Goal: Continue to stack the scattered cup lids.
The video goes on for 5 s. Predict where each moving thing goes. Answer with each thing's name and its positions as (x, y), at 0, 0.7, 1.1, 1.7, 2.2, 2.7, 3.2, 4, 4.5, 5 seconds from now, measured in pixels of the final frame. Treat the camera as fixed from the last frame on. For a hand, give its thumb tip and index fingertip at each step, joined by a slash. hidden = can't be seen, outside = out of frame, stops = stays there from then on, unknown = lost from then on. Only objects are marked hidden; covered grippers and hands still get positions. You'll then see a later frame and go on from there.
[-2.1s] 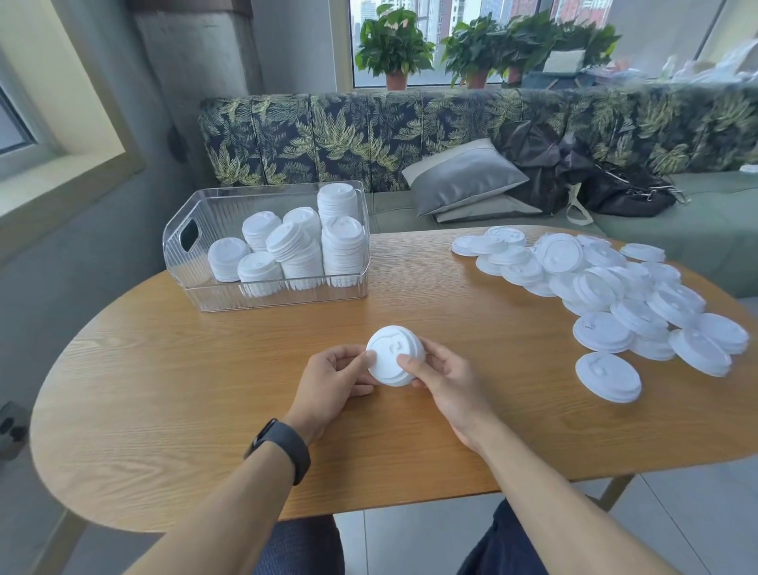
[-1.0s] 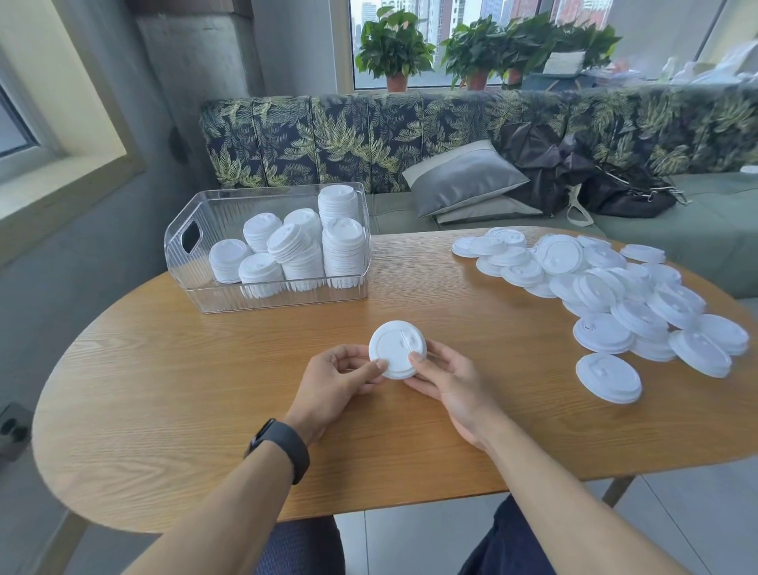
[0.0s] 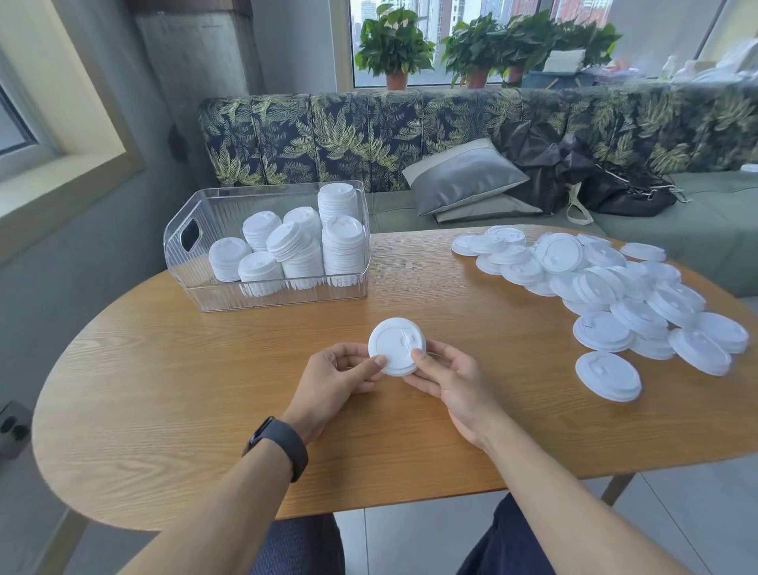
stack of white cup lids: (397, 346) (392, 347) (427, 340) (553, 350) (544, 344) (436, 332) (356, 340) (377, 359) (389, 364) (386, 366)
white cup lids: (608, 376) (608, 376) (608, 376) (606, 372) (603, 359) (502, 348) (404, 343) (413, 370) (403, 383) hidden
left hand: (385, 357)/(378, 353) (374, 346)/(375, 351) (411, 337)/(410, 341) (537, 345)/(532, 353) (526, 340)/(525, 349) (420, 331)/(420, 339) (336, 342)/(343, 350) (355, 351)/(363, 367) (365, 355)/(375, 362) (365, 357)/(369, 361)
right hand: (413, 353)/(413, 344) (407, 358)/(410, 346) (492, 359)/(491, 345) (596, 368)/(648, 360) (579, 365)/(621, 346) (487, 371)/(515, 329) (407, 363)/(418, 333) (427, 353)/(411, 346) (418, 358)/(409, 348) (407, 354)/(404, 349)

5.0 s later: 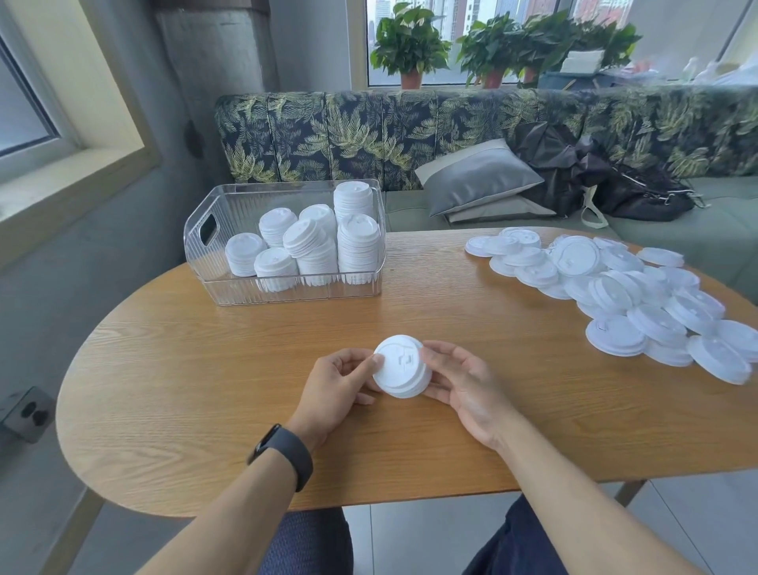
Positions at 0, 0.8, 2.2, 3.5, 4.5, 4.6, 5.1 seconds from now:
stack of white cup lids: (400, 364) (403, 366) (400, 358) (394, 357) (312, 347) (298, 346) (265, 325)
left hand: (379, 355)/(383, 358) (383, 356)/(383, 356) (386, 354)/(386, 358) (377, 349)/(380, 358) (331, 371)/(307, 313) (316, 368)/(290, 311) (290, 344)/(257, 295)
right hand: (423, 353)/(418, 348) (422, 350)/(416, 347) (422, 351)/(416, 349) (418, 359)/(417, 352) (321, 327)/(314, 326) (303, 324)/(295, 325) (266, 322)/(275, 316)

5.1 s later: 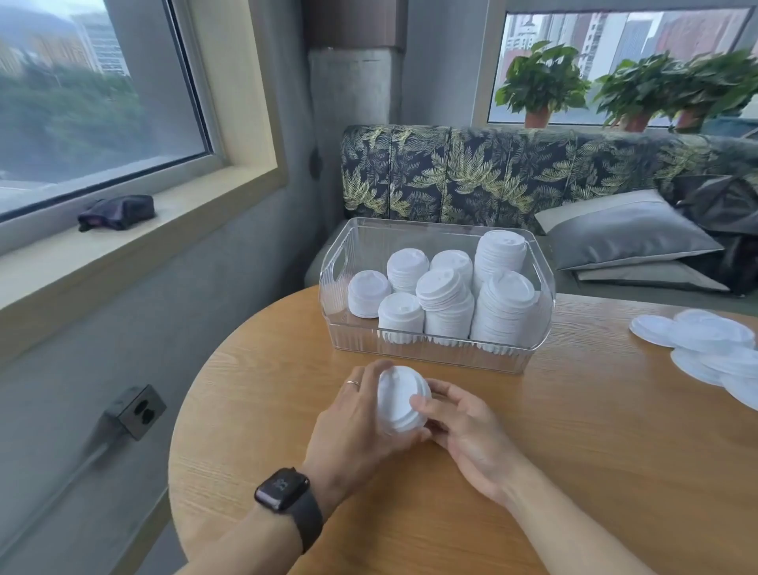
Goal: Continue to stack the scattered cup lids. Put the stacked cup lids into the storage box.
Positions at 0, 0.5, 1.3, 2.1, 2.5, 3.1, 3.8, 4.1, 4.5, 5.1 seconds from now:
stack of white cup lids: (402, 398) (412, 388) (376, 271) (377, 279) (375, 280) (381, 278) stops
left hand: (432, 434)/(397, 360) (435, 424)/(404, 358) (379, 296)/(365, 259) (370, 289)/(367, 269) (371, 291)/(372, 269) (371, 266)/(374, 264) (553, 423)/(560, 465) (695, 473)/(702, 518) outside outside
right hand: (409, 400)/(409, 386) (428, 376)/(412, 372) (403, 350)/(393, 357) (397, 356)/(387, 352) (397, 357)/(388, 353) (413, 377)/(404, 374) (696, 503)/(692, 495) outside outside outside

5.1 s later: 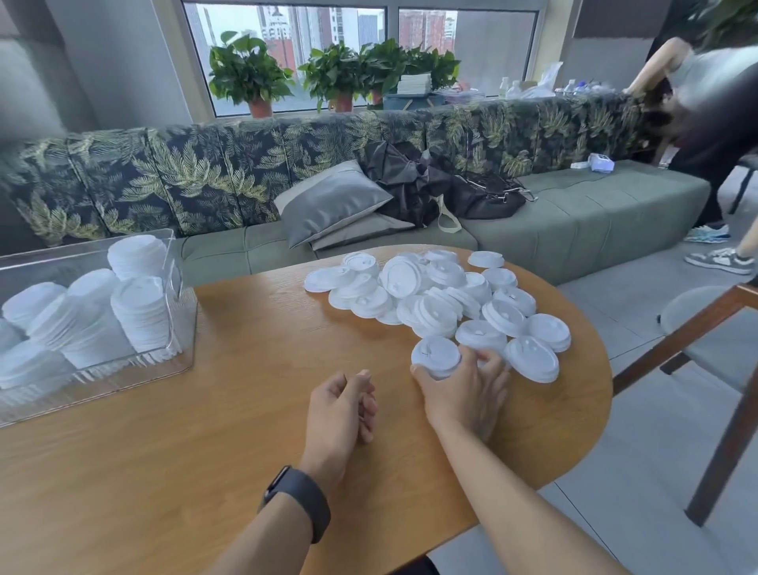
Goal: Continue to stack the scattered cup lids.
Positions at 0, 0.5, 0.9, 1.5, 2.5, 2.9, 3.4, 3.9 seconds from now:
stack of white cup lids: (435, 357) (386, 369) (289, 404) (264, 436) (375, 376) (413, 367) (398, 377) (269, 396)
white cup lids: (532, 359) (532, 359) (532, 359) (532, 359) (532, 359) (532, 353) (510, 363) (319, 397)
left hand: (366, 372)/(373, 393) (329, 389)/(337, 388) (268, 409)/(268, 403) (229, 409)/(251, 408) (359, 388)/(354, 378) (396, 375)/(392, 367) (381, 387)/(380, 377) (249, 418)/(254, 407)
right hand: (414, 365)/(459, 348) (369, 396)/(399, 353) (266, 440)/(305, 392) (283, 417)/(286, 405) (449, 368)/(460, 352) (519, 355)/(574, 345) (488, 363)/(535, 355) (297, 419)/(331, 374)

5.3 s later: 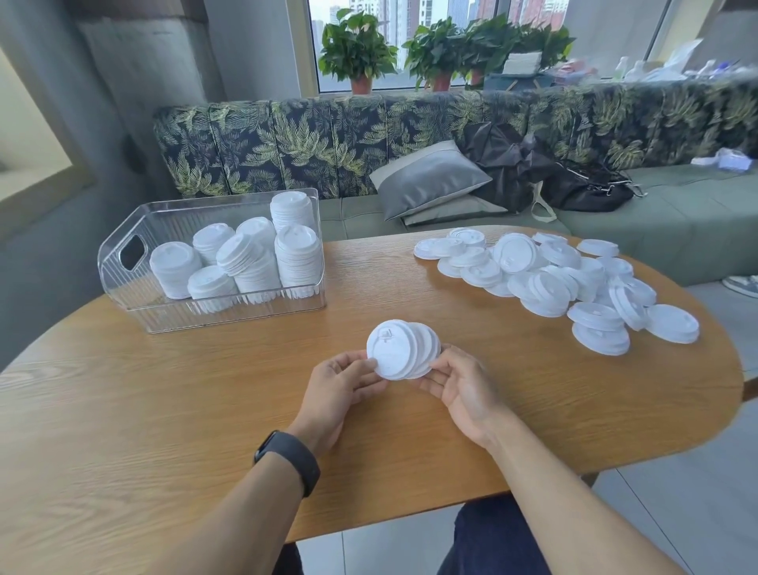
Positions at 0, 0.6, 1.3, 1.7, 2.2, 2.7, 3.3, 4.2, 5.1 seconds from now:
stack of white cup lids: (392, 349) (393, 347) (395, 351) (395, 359) (391, 384) (389, 384) (405, 371) (515, 345) (501, 343)
white cup lids: (600, 339) (600, 339) (600, 339) (600, 339) (600, 339) (600, 339) (600, 339) (603, 338) (575, 356)
left hand: (375, 362)/(378, 359) (373, 356)/(378, 358) (376, 359)/(377, 356) (375, 351)/(377, 355) (377, 352)/(382, 368) (375, 353)/(380, 363) (385, 358)/(392, 367) (495, 334)/(497, 345) (480, 335)/(484, 343)
right hand: (429, 364)/(415, 351) (427, 359)/(419, 348) (422, 353)/(409, 334) (412, 350)/(404, 345) (405, 356)/(399, 369) (403, 356)/(396, 363) (425, 347)/(422, 350) (583, 345)/(638, 328) (554, 356)/(599, 345)

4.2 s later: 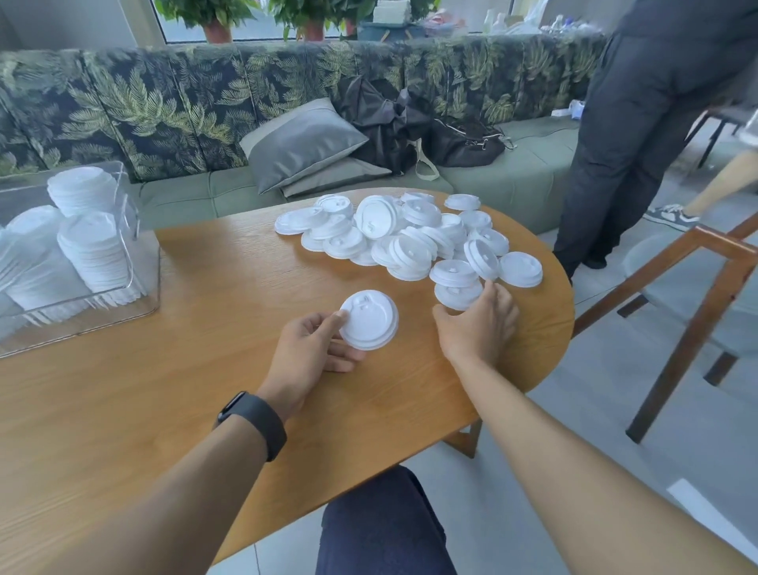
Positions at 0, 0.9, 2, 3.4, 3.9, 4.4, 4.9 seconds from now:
stack of white cup lids: (368, 319) (351, 321) (170, 357) (189, 356) (200, 360) (193, 359) (189, 367)
white cup lids: (458, 295) (428, 321) (183, 370) (199, 354) (196, 360) (177, 363) hidden
left hand: (343, 312)/(352, 322) (326, 316)/(335, 324) (135, 370)/(160, 375) (153, 371)/(179, 373) (161, 372)/(189, 377) (153, 370)/(172, 370) (150, 370)/(165, 371)
right hand: (441, 305)/(488, 280) (409, 323)/(453, 303) (188, 383)/(232, 335) (217, 349)/(228, 338) (237, 349)/(232, 341) (234, 362)/(211, 364) (204, 360)/(217, 343)

